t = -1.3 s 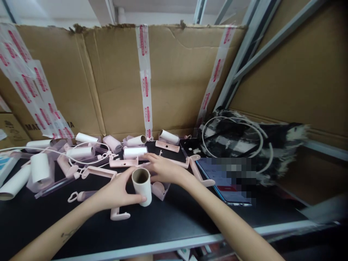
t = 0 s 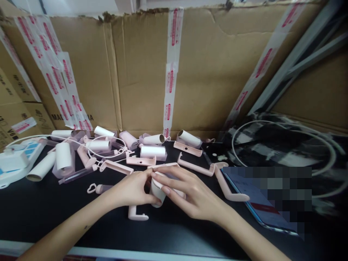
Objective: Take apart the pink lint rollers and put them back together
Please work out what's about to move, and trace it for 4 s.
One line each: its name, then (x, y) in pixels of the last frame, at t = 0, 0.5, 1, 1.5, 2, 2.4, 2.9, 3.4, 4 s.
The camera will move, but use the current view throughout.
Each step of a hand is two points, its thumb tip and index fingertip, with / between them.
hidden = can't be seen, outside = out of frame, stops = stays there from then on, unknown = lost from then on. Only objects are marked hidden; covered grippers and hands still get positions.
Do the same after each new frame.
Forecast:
white lint roll: (158, 191) (158, 193) (159, 181) (158, 172) (156, 171) (155, 174) (166, 176) (175, 176) (168, 180)
translucent purple roller cover: hidden hidden (184, 197) (184, 185) stops
pink roller frame with purple handle: (132, 208) (132, 208) (132, 208) (132, 208) (132, 208) (132, 208) (132, 208) (134, 197) (155, 195)
round pink end cap: (159, 181) (159, 183) (139, 178) (141, 182) hidden hidden hidden hidden hidden
round pink end cap: hidden hidden hidden (186, 150) (172, 158) (170, 163) (186, 166) (188, 199) hidden
left hand: (160, 204)/(162, 175) (161, 205)/(163, 176) (151, 188)/(154, 171) (157, 168)/(159, 161) (155, 167)/(158, 161) (156, 169)/(159, 161) (152, 164)/(153, 155) (145, 179)/(148, 177) (145, 162)/(151, 160)
right hand: (167, 189)/(150, 176) (164, 197)/(150, 177) (180, 185)/(172, 179) (186, 152)/(176, 145) (166, 179)/(173, 147) (161, 190)/(169, 152) (164, 182)/(159, 157) (176, 163)/(163, 168) (173, 173)/(162, 171)

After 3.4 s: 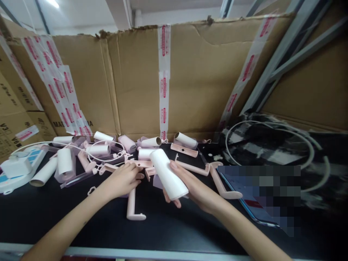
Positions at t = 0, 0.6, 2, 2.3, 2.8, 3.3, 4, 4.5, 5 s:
white lint roll: (168, 175) (161, 179) (160, 178) (159, 177) (156, 180) (152, 174) (151, 169) (143, 207) (133, 211)
pink roller frame with purple handle: (132, 197) (150, 193) (154, 189) (153, 188) (152, 194) (150, 188) (154, 181) (143, 223) (144, 232)
round pink end cap: (179, 196) hidden hidden hidden hidden (171, 173) (171, 169) (154, 199) (151, 196)
left hand: (142, 179)/(145, 177) (141, 163)/(146, 161) (142, 161)/(143, 153) (142, 160)/(146, 154) (151, 171)/(150, 163) (144, 164)/(142, 163) (146, 165)/(144, 159) (153, 231)/(154, 191) (157, 234)/(148, 217)
right hand: (168, 163)/(157, 168) (165, 172)/(157, 171) (161, 173)/(156, 168) (161, 177)/(156, 167) (156, 188)/(152, 169) (165, 175)/(168, 185) (169, 166)/(167, 172) (154, 201)/(154, 194) (150, 199)/(158, 205)

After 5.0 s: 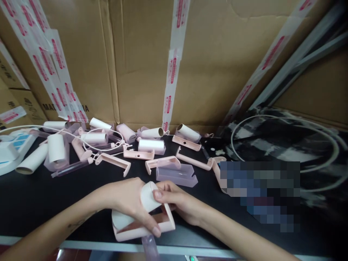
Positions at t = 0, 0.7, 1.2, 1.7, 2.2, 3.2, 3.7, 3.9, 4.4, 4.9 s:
white lint roll: (134, 207) (136, 209) (140, 214) (147, 210) (147, 185) (185, 193) (182, 190) (181, 198) (179, 199) (178, 200)
translucent purple roller cover: (177, 175) (177, 175) (177, 175) (177, 175) (177, 175) (173, 199) (175, 203) (178, 207) stops
pink roller frame with purple handle: (145, 230) (147, 229) (151, 229) (162, 212) (159, 176) (186, 178) (185, 177) (180, 185) (178, 187) (178, 188)
round pink end cap: (154, 192) (155, 193) (160, 197) (157, 180) (135, 158) (166, 169) (161, 179) (157, 190) (154, 191) hidden
left hand: (161, 236)/(150, 214) (158, 236)/(144, 215) (161, 239)/(151, 218) (169, 207)/(170, 190) (155, 172)/(156, 158) (155, 191)/(162, 167) (169, 212)/(157, 175) (170, 213)/(157, 175) (170, 213)/(157, 174) (169, 214)/(161, 176)
right hand: (154, 196)/(161, 202) (154, 196)/(160, 197) (157, 182)/(170, 195) (174, 173)/(154, 161) (181, 172)/(170, 155) (184, 152)/(181, 160) (201, 156)/(195, 157) (189, 164)/(186, 168) (181, 172)/(183, 173) (182, 175)/(185, 180)

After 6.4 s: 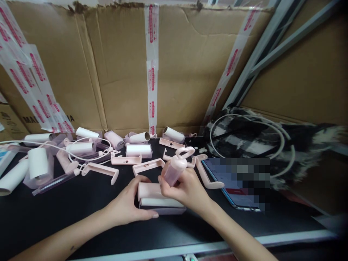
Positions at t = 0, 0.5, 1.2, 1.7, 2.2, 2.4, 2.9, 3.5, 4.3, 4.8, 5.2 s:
white lint roll: (161, 202) (161, 205) (160, 207) (157, 207) (72, 220) (67, 200) (69, 193) stops
translucent purple roller cover: (162, 210) (162, 209) (161, 210) (159, 210) (73, 224) (68, 204) (69, 196) stops
pink roller frame with purple handle: (160, 191) (160, 194) (159, 197) (156, 195) (71, 207) (66, 191) (68, 184) stops
pink roller frame: (148, 167) (148, 167) (148, 167) (148, 167) (150, 167) (149, 167) (140, 178) (154, 221) (151, 224) (133, 199) (122, 191)
purple handle with heart loop: hidden hidden hidden hidden hidden hidden hidden hidden (103, 131) (158, 159) (154, 184)
left hand: (154, 215)/(149, 184) (154, 215)/(151, 187) (154, 216)/(151, 185) (153, 218)/(149, 195) (57, 228)/(64, 207) (54, 205)/(59, 187) (134, 212)/(140, 188) (152, 227)/(153, 204) (149, 235)/(154, 210) (136, 176)/(142, 180) (124, 166)/(132, 175)
right hand: (161, 177)/(165, 182) (157, 183)/(161, 185) (156, 184)/(160, 187) (150, 188)/(154, 186) (168, 160)/(165, 159) (162, 169)/(157, 165) (156, 186)/(147, 175) (115, 149)/(113, 149) (100, 128)/(104, 126) (159, 153)/(152, 159) (157, 189)/(151, 180)

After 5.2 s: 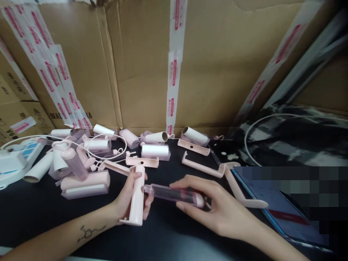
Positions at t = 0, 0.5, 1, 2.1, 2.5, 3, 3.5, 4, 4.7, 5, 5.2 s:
pink roller frame: (138, 196) (137, 204) (137, 208) (138, 210) (138, 209) (165, 157) (151, 188) (153, 198) (153, 215) (146, 197) (144, 191)
purple handle with heart loop: (175, 195) (162, 196) (165, 201) (160, 202) (159, 200) (205, 178) (132, 243) (128, 228) (140, 222) (136, 205) (135, 199)
white lint roll: (155, 151) (155, 151) (155, 151) (155, 151) (155, 151) (155, 151) (155, 151) (161, 156) (174, 174) (173, 172) (174, 170)
translucent purple roller cover: (157, 157) (157, 157) (157, 157) (157, 157) (157, 157) (157, 157) (157, 157) (162, 162) (175, 181) (174, 180) (175, 178)
left hand: (141, 169)/(148, 180) (137, 169)/(145, 185) (138, 175)/(145, 200) (142, 178)/(147, 192) (142, 180)/(144, 200) (141, 180)/(156, 173) (146, 203)/(148, 199) (142, 205)/(139, 203) (139, 212)/(136, 210) (134, 198)/(136, 193) (131, 192)/(134, 188)
right hand: (179, 202)/(172, 190) (176, 210)/(162, 194) (172, 215)/(160, 199) (172, 217)/(160, 199) (168, 217)/(159, 198) (191, 179)/(183, 168) (178, 160)/(172, 149) (169, 164)/(169, 149) (178, 183)/(177, 155) (168, 173)/(163, 150) (171, 169)/(167, 145)

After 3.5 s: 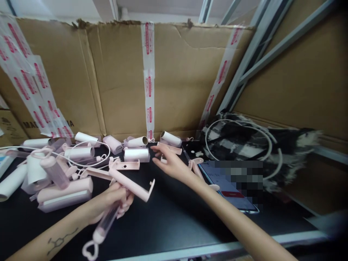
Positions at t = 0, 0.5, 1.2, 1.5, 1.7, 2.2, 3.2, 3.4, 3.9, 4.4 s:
pink roller frame: (130, 185) (134, 195) (133, 209) (128, 195) (126, 190) (131, 196) (121, 210) stops
purple handle with heart loop: (108, 219) (108, 218) (118, 210) (115, 198) (114, 193) (105, 197) (82, 205) stops
white lint roll: (136, 154) (141, 157) (152, 171) (150, 169) (151, 168) (153, 171) (154, 166) (142, 180) (141, 184) (140, 188)
translucent purple roller cover: (138, 159) (142, 163) (152, 177) (151, 176) (151, 174) (154, 177) (152, 143) (151, 146) (152, 153) (153, 160)
left hand: (126, 198)/(128, 194) (124, 203)/(121, 202) (121, 209)/(118, 208) (116, 197)/(118, 193) (114, 193)/(116, 189) (129, 213)/(131, 187) (136, 205)/(136, 183) (140, 192)/(132, 163) (145, 188)/(138, 162) (144, 192)/(142, 174)
right hand: (153, 159)/(149, 149) (147, 163)/(147, 151) (153, 178)/(153, 155) (145, 171)/(141, 151) (148, 167)/(144, 146) (152, 168)/(144, 149) (155, 164)/(147, 153) (143, 180)/(134, 164) (151, 165)/(151, 163) (153, 164)/(153, 163)

